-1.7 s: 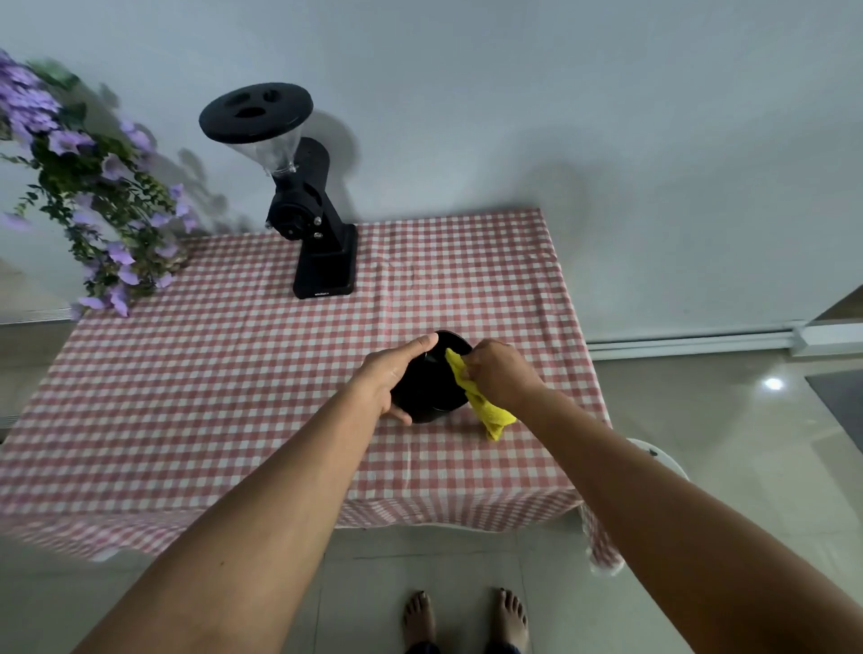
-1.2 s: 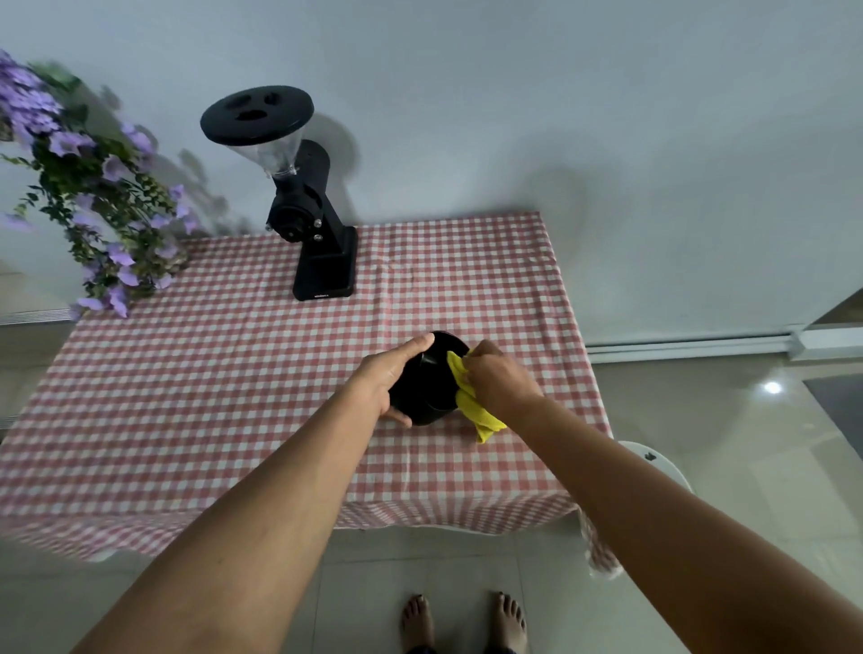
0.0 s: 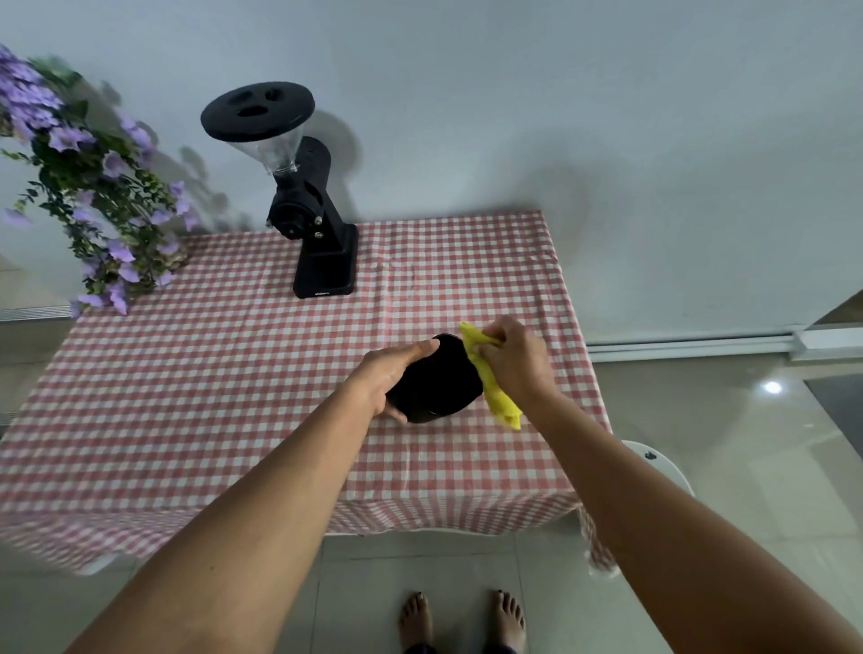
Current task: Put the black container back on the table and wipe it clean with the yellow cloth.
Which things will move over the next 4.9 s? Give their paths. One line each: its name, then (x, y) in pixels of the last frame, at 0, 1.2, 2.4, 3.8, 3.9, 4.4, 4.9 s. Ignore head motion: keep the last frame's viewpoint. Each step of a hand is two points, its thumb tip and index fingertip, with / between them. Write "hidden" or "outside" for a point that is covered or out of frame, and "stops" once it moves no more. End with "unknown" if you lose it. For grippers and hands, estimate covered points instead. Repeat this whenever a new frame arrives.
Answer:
black round container: (436, 380) (436, 387) (420, 383) (435, 354) (434, 346) (440, 353) (441, 372)
yellow cloth: (494, 383) (462, 366) (476, 405) (473, 387) (461, 393) (488, 362) (490, 377)
left hand: (443, 343)/(424, 359) (446, 350)/(435, 355) (400, 356)/(396, 371) (411, 366)/(397, 334) (412, 362)/(395, 331) (412, 362)/(402, 330) (411, 362)/(415, 336)
right hand: (484, 342)/(484, 338) (455, 343)/(440, 328) (459, 367)/(461, 356) (473, 354)/(483, 370) (471, 359)/(482, 371) (485, 344)/(496, 352) (483, 340)/(492, 356)

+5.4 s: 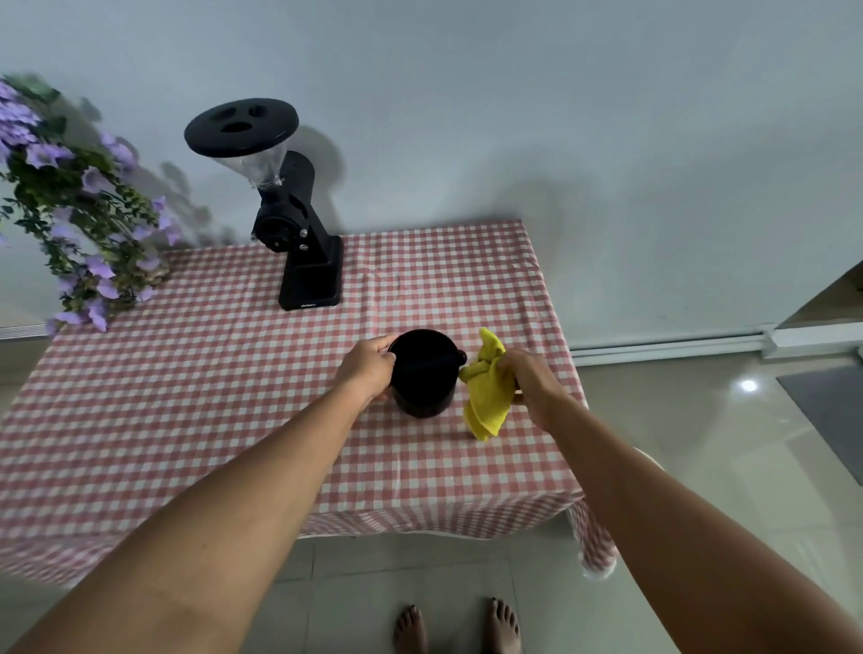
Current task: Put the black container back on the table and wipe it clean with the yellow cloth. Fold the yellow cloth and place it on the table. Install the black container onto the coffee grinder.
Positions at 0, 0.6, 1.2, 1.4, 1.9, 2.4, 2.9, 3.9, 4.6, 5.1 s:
black round container: (423, 372) (417, 370) (417, 370) (417, 370) (417, 370) (417, 370) (417, 370) (423, 372) (338, 340) (290, 315)
yellow cloth: (488, 387) (529, 366) (588, 383) (574, 403) (551, 446) (548, 433) (547, 436) (537, 428) stops
left hand: (387, 350)/(395, 329) (519, 342)/(501, 315) (544, 346)/(546, 351) (536, 356)/(542, 357) (522, 423)/(517, 391) (510, 389)/(509, 384) (517, 401)/(495, 402) (391, 353)/(376, 350) (305, 330)/(304, 328) (256, 304)/(256, 300)
right hand: (501, 367)/(488, 364) (538, 338)/(526, 338) (624, 358)/(611, 348) (613, 390)/(600, 371) (576, 409)/(573, 390) (571, 392)/(569, 400) (572, 415)/(570, 380) (459, 345)/(462, 339) (364, 316)/(362, 316) (310, 295)/(316, 292)

